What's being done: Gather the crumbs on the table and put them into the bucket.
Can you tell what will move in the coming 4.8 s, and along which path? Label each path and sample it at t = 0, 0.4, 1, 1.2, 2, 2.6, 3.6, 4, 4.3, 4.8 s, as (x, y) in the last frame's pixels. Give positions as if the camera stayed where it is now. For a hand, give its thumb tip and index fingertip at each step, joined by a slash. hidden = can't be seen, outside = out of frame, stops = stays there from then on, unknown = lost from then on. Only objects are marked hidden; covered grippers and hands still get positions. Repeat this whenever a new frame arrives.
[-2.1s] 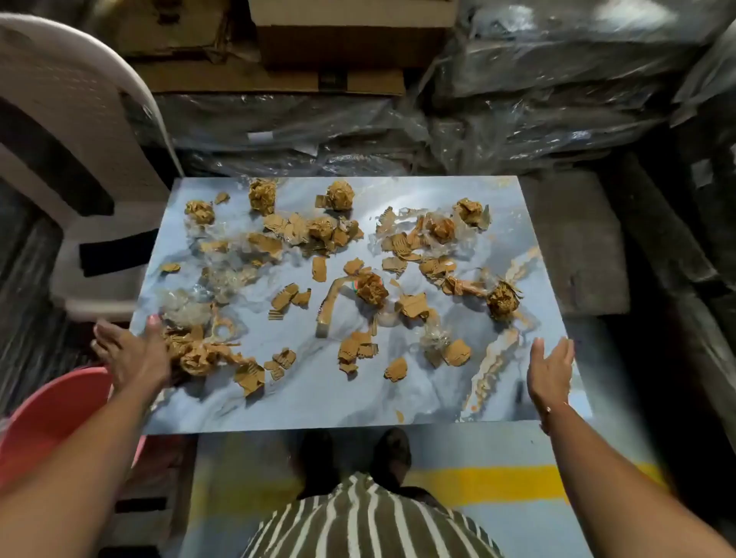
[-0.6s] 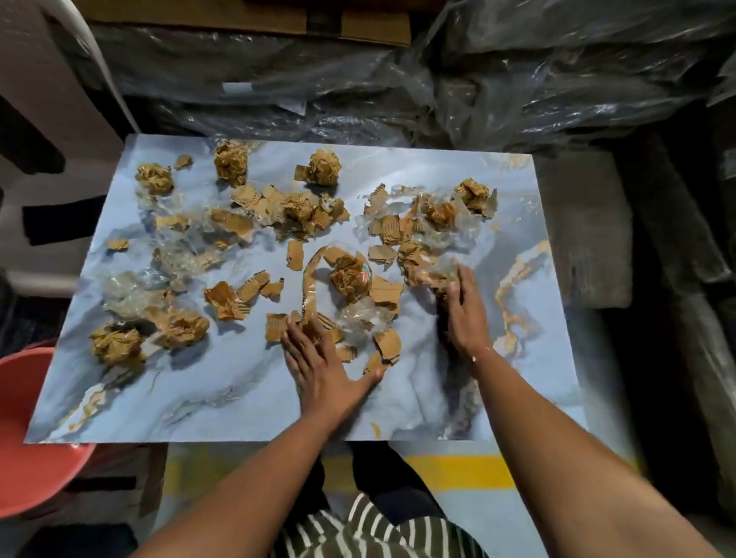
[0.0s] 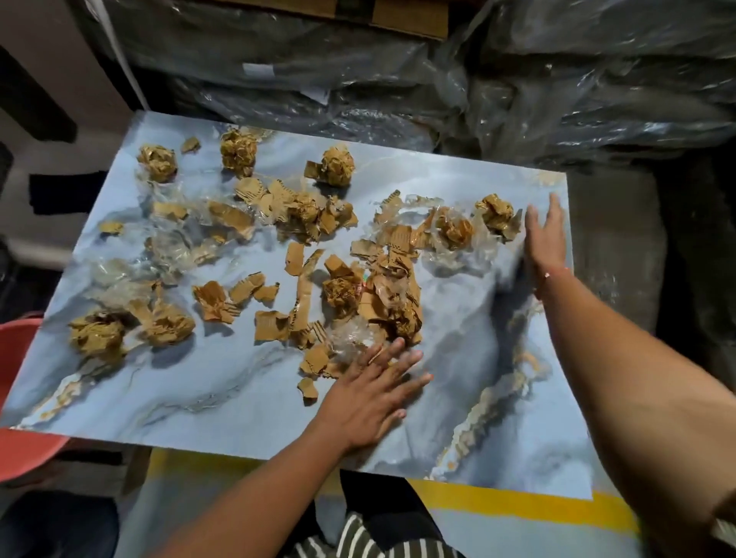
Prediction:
large bunch of cardboard and plastic scraps: (357, 293) (346, 269) (292, 272) (283, 281) (266, 276) (278, 278) (281, 281) (281, 290) (274, 297) (270, 295)
left hand: (405, 410)/(424, 369) (376, 360)/(371, 321) (331, 369)/(331, 320) (241, 356)/(202, 307) (152, 296)/(140, 264) (122, 183)/(111, 168) (229, 116)/(246, 112) (273, 181)/(287, 183) (189, 106)/(217, 119) (188, 161)/(204, 169)
right hand: (530, 208)/(550, 196) (420, 233)/(425, 216) (361, 247)/(365, 226) (381, 254)/(386, 233) (357, 302)/(374, 268) (311, 160)/(317, 145) (317, 159)/(314, 143) (293, 190)/(278, 183) (321, 189)/(313, 183) (308, 214)/(301, 195)

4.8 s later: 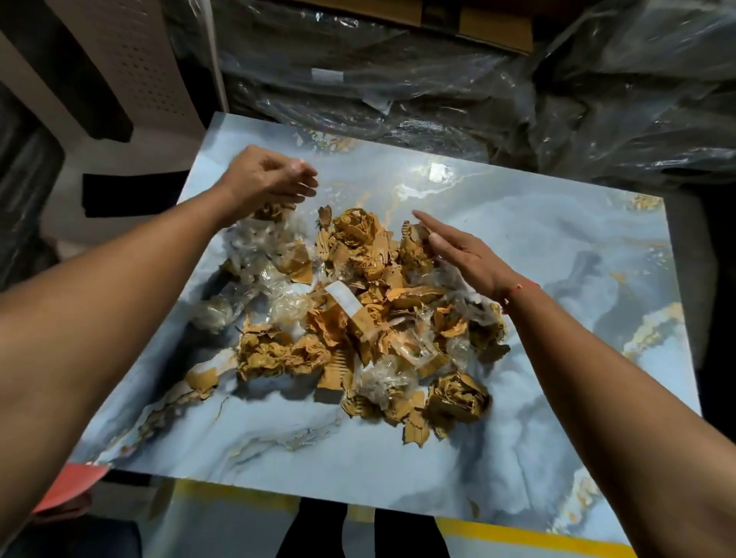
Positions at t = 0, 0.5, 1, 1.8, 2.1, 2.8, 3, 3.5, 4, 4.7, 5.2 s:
large bunch of cardboard and plastic scraps: (362, 316) (361, 319) (358, 324) (359, 319) (363, 315) (369, 317) (376, 313) (392, 305) (406, 295) (371, 264) (192, 227)
left hand: (301, 170)/(307, 178) (302, 199)/(312, 206) (117, 312)/(125, 298) (297, 397)/(241, 363) (297, 388)/(242, 356) (317, 331)/(277, 292) (365, 344)/(304, 293) (416, 344)/(360, 288) (439, 330)/(377, 271) (384, 352)/(306, 288) (73, 484)/outside
right hand: (430, 233)/(414, 211) (469, 278)/(460, 255) (521, 378)/(527, 352) (436, 418)/(468, 411) (462, 414)/(485, 404) (444, 327)/(458, 292) (421, 337)/(456, 289) (414, 337)/(445, 286) (435, 323)/(465, 271) (404, 355)/(431, 283) (142, 452)/(191, 275)

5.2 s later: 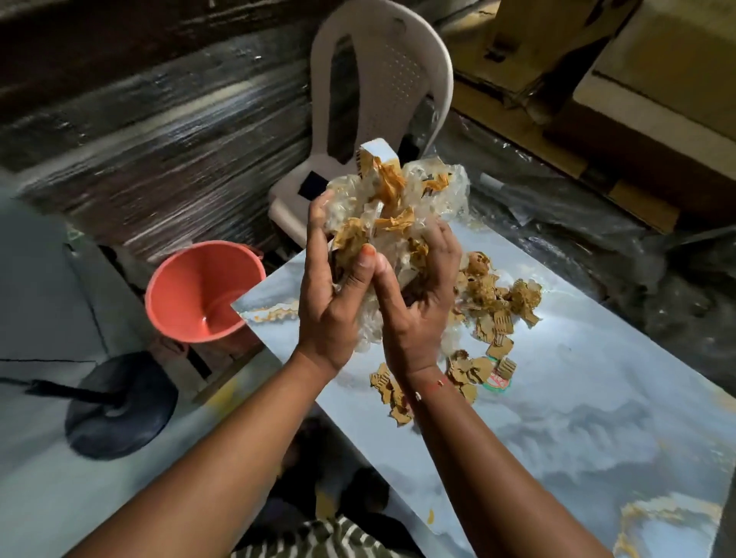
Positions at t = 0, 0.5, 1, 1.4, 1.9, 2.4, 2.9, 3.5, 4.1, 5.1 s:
large bunch of cardboard and plastic scraps: (385, 219) (233, 189) (198, 262) (206, 293) (225, 310) (225, 310) (225, 310) hidden hidden hidden
small bunch of cardboard and plastic scraps: (460, 362) (460, 362) (460, 362) (460, 362) (460, 362) (460, 362) (460, 362) (442, 377) (451, 365) (456, 369)
left hand: (367, 247)/(327, 196) (170, 190)/(119, 163) (159, 223)/(147, 231) (166, 244)/(177, 262) (159, 238)/(175, 250) (237, 215)/(248, 219) (359, 296)/(346, 282) (431, 403)/(411, 322) (446, 385)/(427, 308) (481, 353)/(474, 334)
right hand: (376, 256)/(413, 220) (187, 199)/(216, 173) (161, 231)/(178, 224) (181, 241)/(191, 256) (229, 227)/(232, 236) (298, 227)/(301, 225) (357, 312)/(361, 302) (476, 399)/(522, 383) (514, 369)/(528, 369) (475, 359)/(476, 345)

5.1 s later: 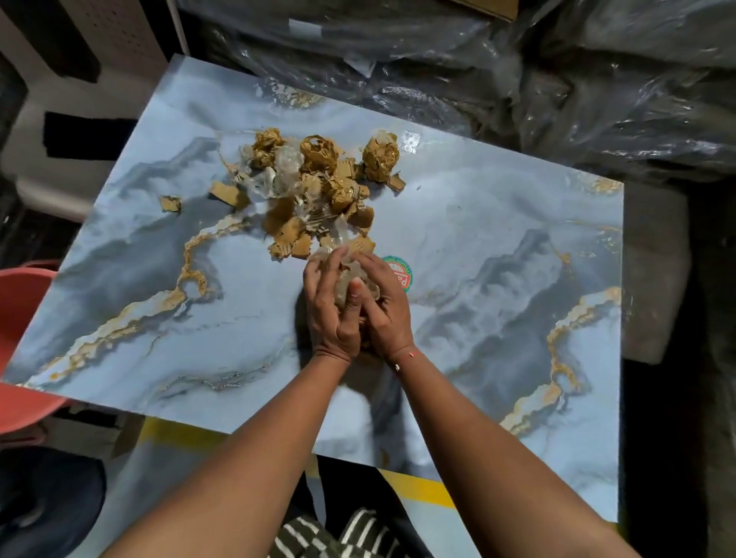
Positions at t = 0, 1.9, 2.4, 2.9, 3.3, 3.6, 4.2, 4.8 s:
small bunch of cardboard and plastic scraps: (354, 288) hidden hidden (70, 344) (70, 344) (70, 344) hidden hidden
small pile of flat cardboard bits: hidden hidden hidden hidden (332, 333) (332, 333) (315, 333) (312, 286)

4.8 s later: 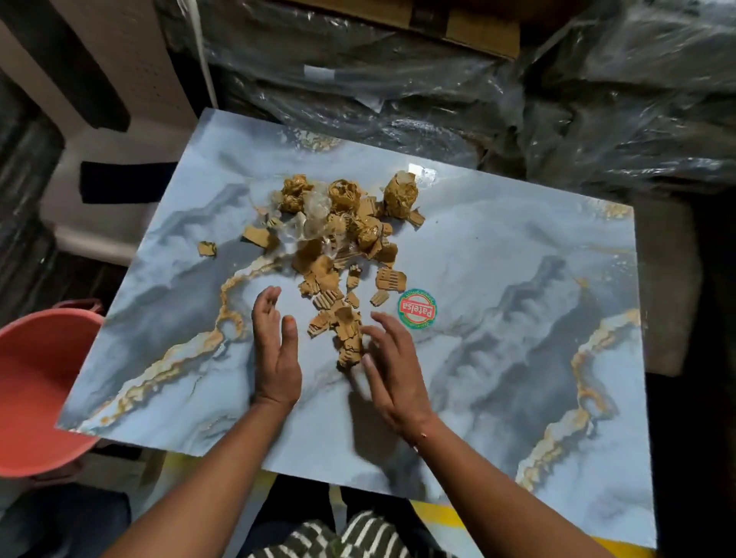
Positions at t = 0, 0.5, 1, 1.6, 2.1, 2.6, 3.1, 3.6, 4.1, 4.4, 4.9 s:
bunch of crumpled cardboard balls and plastic: (343, 219) (343, 219) (339, 219) (339, 238) (327, 247) (336, 256) (348, 258) (346, 235) (320, 268) (266, 287) outside
small pile of flat cardboard bits: (343, 322) (342, 284) (340, 309) stops
left hand: (290, 312)/(276, 293) (237, 243)/(202, 220) (274, 194)/(245, 168) (343, 236)/(323, 189) (272, 283)/(285, 185) (322, 303)/(334, 209) (340, 308)/(345, 217) (339, 295)/(339, 188) (333, 331)/(304, 225) (289, 340)/(246, 243) outside
right hand: (370, 350)/(367, 323) (315, 331)/(306, 289) (404, 177)/(432, 164) (351, 227)/(369, 216) (355, 304)/(368, 204) (337, 301)/(344, 214) (345, 299)/(355, 220) (352, 289)/(349, 191) (335, 321)/(315, 218) (294, 336)/(261, 238) (4, 384)/outside

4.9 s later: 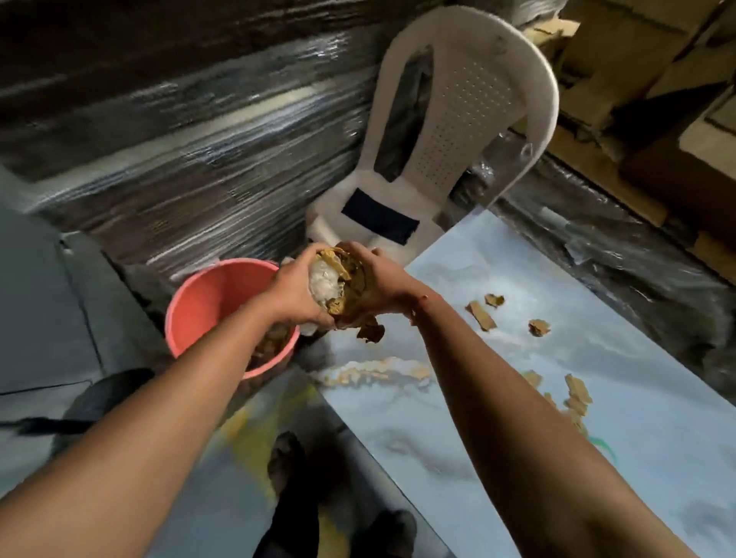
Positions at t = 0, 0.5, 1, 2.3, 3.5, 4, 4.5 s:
bunch of crumpled cardboard balls and plastic: (333, 281) (207, 273) (226, 301) (307, 333) hidden hidden hidden
small pile of flat cardboard bits: (563, 400) (563, 400) (563, 400) (563, 400) (513, 412) (508, 413) (505, 411)
left hand: (337, 330)/(330, 249) (215, 309)/(199, 248) (228, 324)/(203, 284) (423, 315)/(426, 247) (517, 306)/(505, 275) (542, 361)/(543, 338) (560, 358)/(559, 346)
right hand: (338, 321)/(338, 248) (217, 310)/(215, 252) (249, 315)/(239, 277) (449, 318)/(456, 271) (583, 393)/(601, 386) (560, 418)/(570, 395) (554, 426)/(567, 421)

